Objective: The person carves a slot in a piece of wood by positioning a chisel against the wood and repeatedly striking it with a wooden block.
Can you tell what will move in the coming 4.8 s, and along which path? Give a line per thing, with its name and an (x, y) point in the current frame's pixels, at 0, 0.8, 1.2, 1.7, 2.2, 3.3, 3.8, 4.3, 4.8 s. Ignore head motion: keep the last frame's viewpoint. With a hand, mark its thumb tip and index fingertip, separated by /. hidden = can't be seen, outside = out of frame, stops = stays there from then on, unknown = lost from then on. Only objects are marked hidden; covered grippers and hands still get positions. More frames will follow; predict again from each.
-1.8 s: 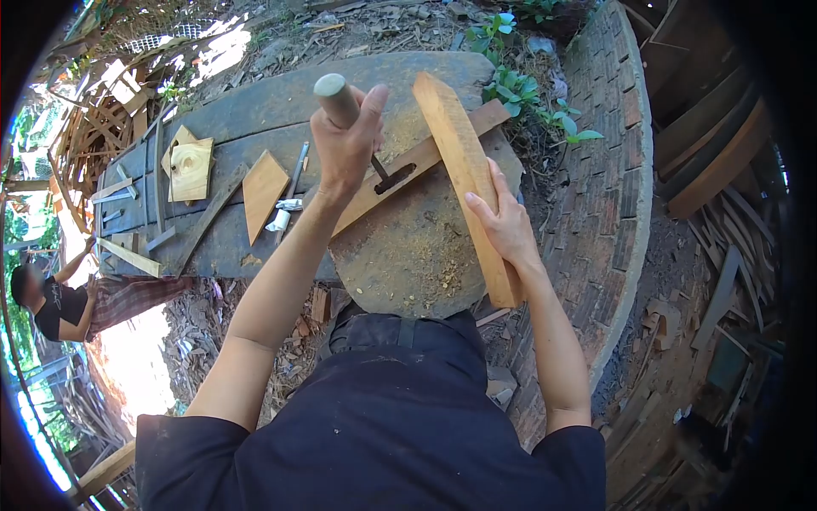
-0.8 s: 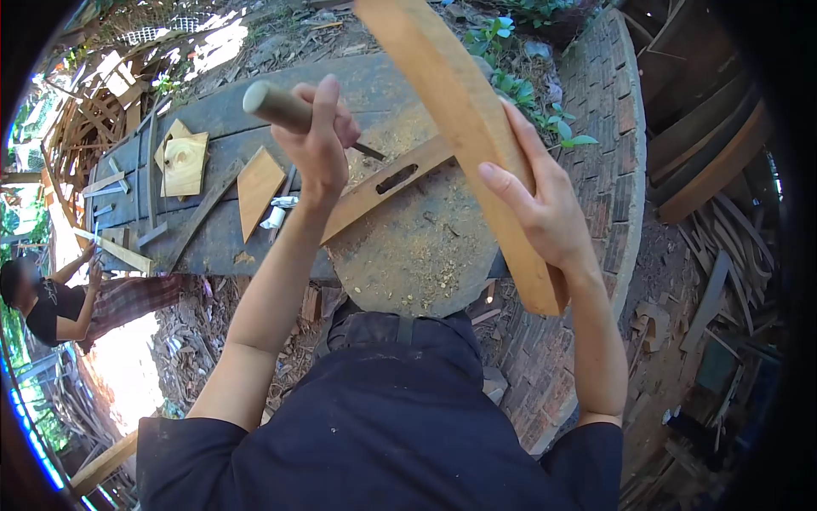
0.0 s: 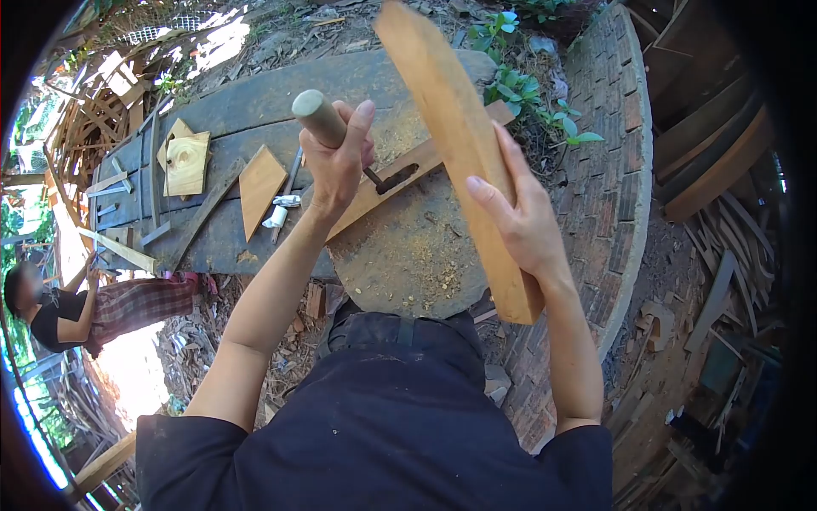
chisel with round wooden handle: (345, 143) (349, 149) (347, 154) (347, 151) (347, 153) (316, 135) (356, 134) (366, 136) (341, 117)
long light-orange wooden block: (472, 160) (450, 123) (436, 127) (431, 129) (427, 131) (490, 157) (494, 144) (502, 119) (483, 162)
left hand: (366, 106)/(355, 134) (368, 106)/(363, 135) (370, 123)/(365, 141) (360, 116)/(360, 130) (360, 121)/(357, 136) (316, 86)/(314, 120) (377, 92)/(367, 122) (397, 105)/(388, 127) (355, 74)/(347, 106)
right hand: (472, 180)/(499, 123) (458, 163)/(477, 16) (465, 181)/(481, 14) unknown

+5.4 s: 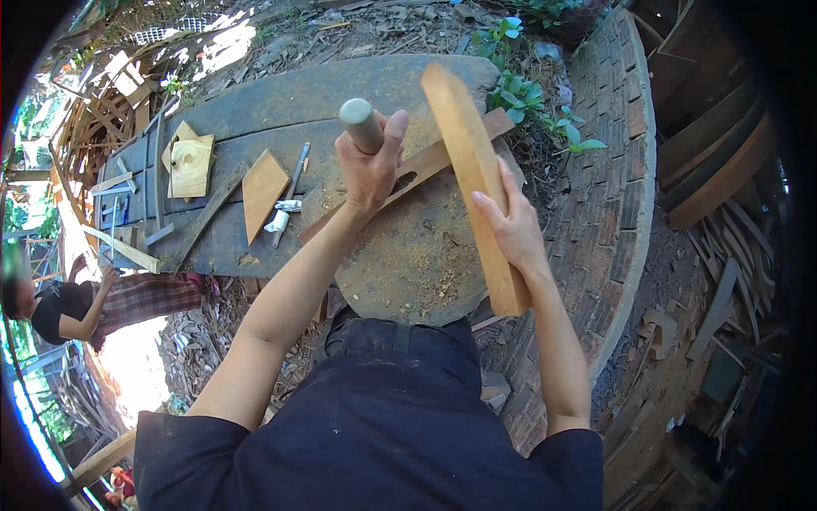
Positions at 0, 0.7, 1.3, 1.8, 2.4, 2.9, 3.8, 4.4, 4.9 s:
chisel with round wooden handle: (373, 148) (302, 151) (349, 218) (347, 204) (351, 199) (386, 163) (376, 122) (347, 134) (353, 138)
long light-orange wooden block: (480, 185) (497, 169) (488, 198) (478, 195) (463, 176) (479, 202) stops
brown wooden bar with a slot: (410, 176) (410, 176) (402, 179) (399, 194) (423, 196) (426, 201) (404, 209) stops
left hand: (399, 113)/(391, 138) (313, 107)/(314, 133) (379, 219)/(388, 185) (387, 209)/(369, 204) (381, 200)/(387, 184) (405, 184)/(433, 176) (415, 81)/(394, 105) (329, 79)/(343, 102) (347, 81)/(354, 113)
right hand: (478, 194)/(502, 156) (497, 193)/(522, 142) (480, 221)/(513, 184) (469, 211)/(505, 175) (462, 195)/(485, 157) (477, 217)/(502, 188) stops

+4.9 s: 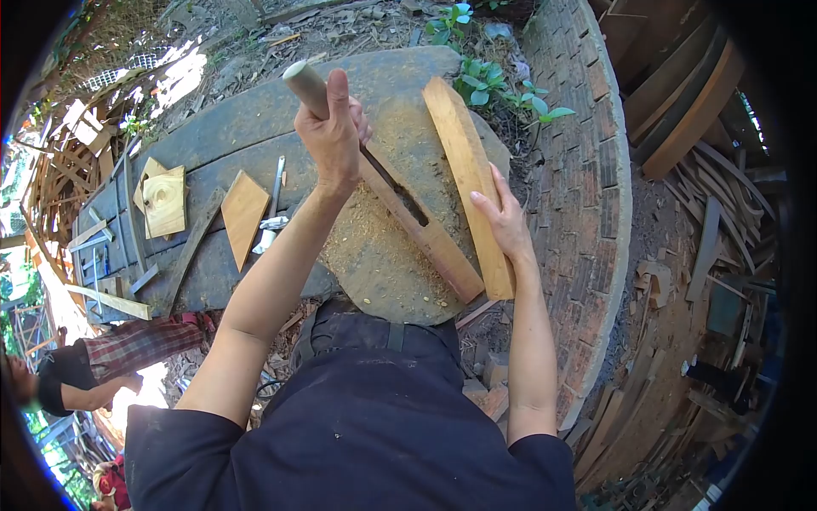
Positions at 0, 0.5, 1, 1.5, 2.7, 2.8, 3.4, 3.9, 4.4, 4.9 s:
chisel with round wooden handle: (347, 132) (393, 149) (383, 154) (293, 156) (403, 134) (403, 132) (413, 133) (421, 142) (421, 142) (411, 137)
long light-orange wooden block: (474, 185) (475, 169) (424, 119) (479, 155) (479, 198) (479, 198) (484, 195) (544, 111) (500, 114) (567, 113)
left hand: (335, 73)/(343, 107) (431, 116)/(411, 131) (402, 121)/(396, 119) (263, 115)/(275, 144) (437, 133)/(412, 139) (440, 136)/(414, 141) (445, 137)/(421, 139) (452, 156)/(444, 150) (462, 148)/(451, 147) (444, 147)/(433, 152)
right hand: (474, 195)/(491, 164) (479, 189)/(499, 147) (484, 216)/(453, 56) (485, 185)/(505, 137) (482, 222)/(503, 183) (482, 220)/(503, 185) (484, 218)/(507, 181) (608, 160)/(639, 29) (544, 173)/(540, 74) (567, 123)/(573, 23)

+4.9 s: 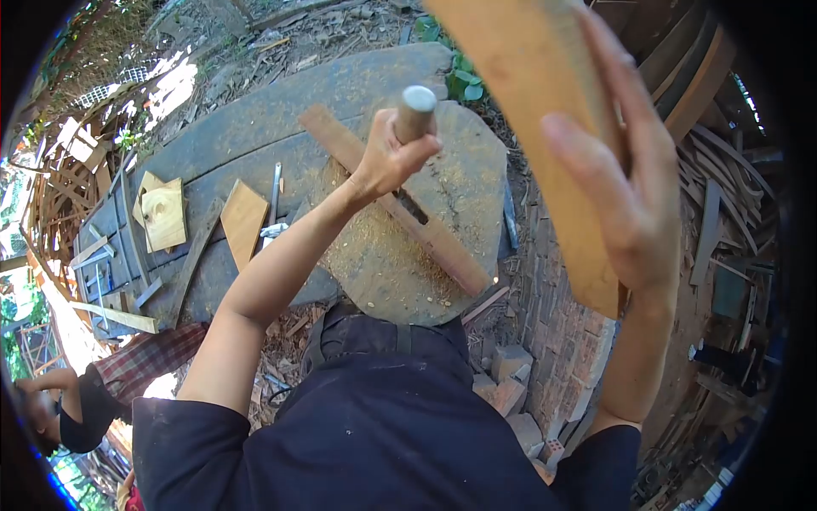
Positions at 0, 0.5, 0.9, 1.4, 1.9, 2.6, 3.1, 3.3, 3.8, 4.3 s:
chisel with round wooden handle: (405, 141) (354, 178) (332, 162) (329, 198) (323, 169) (285, 139) (286, 118) (321, 115) (352, 124) (363, 133)
long light-orange wooden block: (562, 115) (523, 134) (549, 141) (555, 139) (576, 145) (481, 198) (477, 233) (478, 233) (478, 233) (486, 178)
brown wooden bar with a slot: (403, 201) (403, 200) (370, 178) (337, 121) (372, 164) (381, 184) stops
left hand: (438, 149)/(427, 155) (371, 196)/(387, 175) (382, 146)/(385, 167) (314, 119)/(364, 117) (376, 173)/(364, 159) (336, 125)/(324, 116) (281, 66)/(286, 99) (324, 66)/(325, 99) (370, 86)/(365, 119) (395, 110)/(387, 126)
right hand: (562, 128)/(564, 19) (532, 183)/(555, 119) (559, 193)/(581, 129) (559, 194)/(584, 130) (581, 204)/(605, 144) (481, 219)/(507, 179) (478, 255)/(502, 210) (478, 255)/(503, 210) (478, 255)/(503, 212) (493, 234)/(527, 166)

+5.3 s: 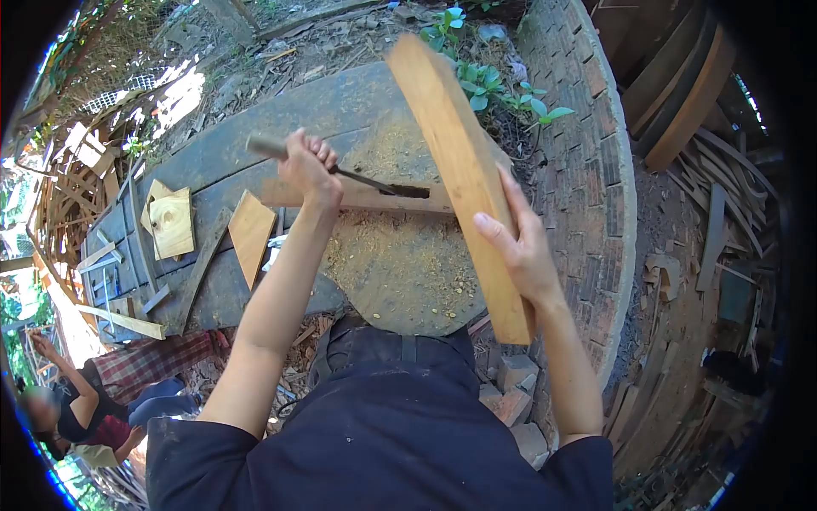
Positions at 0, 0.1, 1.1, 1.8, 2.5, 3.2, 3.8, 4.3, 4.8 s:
chisel with round wooden handle: (317, 165) (324, 175) (333, 155) (318, 161) (352, 144) (368, 159) (314, 166) (346, 137) (374, 160)
long light-orange wooden block: (472, 183) (471, 195) (475, 219) (476, 218) (474, 206) (426, 142) (477, 215) stops
left hand: (299, 128)/(301, 146) (291, 141)/(299, 159) (350, 110)/(350, 126) (314, 121)/(301, 131) (372, 103)/(350, 113) (401, 129)/(380, 130) (265, 122)/(281, 138) (339, 83)/(344, 114) (404, 131)/(386, 135)
right hand: (478, 220)/(497, 162) (478, 227)/(501, 179) (477, 239)/(501, 200) (476, 240)/(499, 204) (476, 230)/(504, 182) (445, 197)/(452, 93) (478, 233)/(502, 193) stops

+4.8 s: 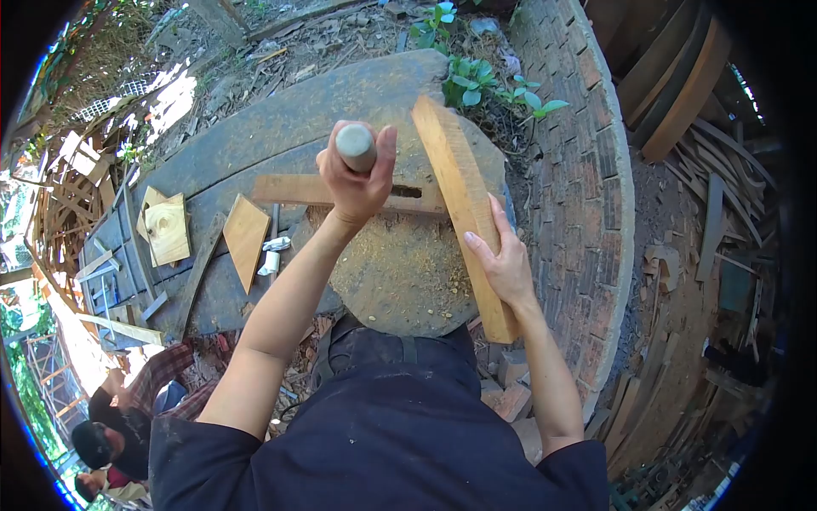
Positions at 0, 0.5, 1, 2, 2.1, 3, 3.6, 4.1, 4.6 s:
chisel with round wooden handle: (361, 164) (357, 153) (354, 146) (324, 162) (324, 172) (286, 184) (385, 183) (399, 168) (401, 179)
long light-orange wooden block: (467, 213) (416, 142) (454, 152) (466, 211) (466, 218) (465, 219) (466, 217) (429, 138) (450, 143)
left hand: (390, 132)/(372, 137) (389, 137)/(371, 130) (390, 124)/(375, 141) (342, 124)/(325, 155) (346, 132)/(330, 164) (237, 139)/(255, 166) (424, 162)/(405, 188) (442, 164)/(436, 159) (446, 172)/(442, 150)
right hand: (468, 234)/(492, 191) (447, 194)/(431, 76) (459, 199)/(481, 118) (466, 243)/(498, 194) (466, 245)/(495, 197) (464, 248)/(493, 201) (465, 247)/(495, 202) (488, 241)/(500, 127) (481, 235)/(501, 135)

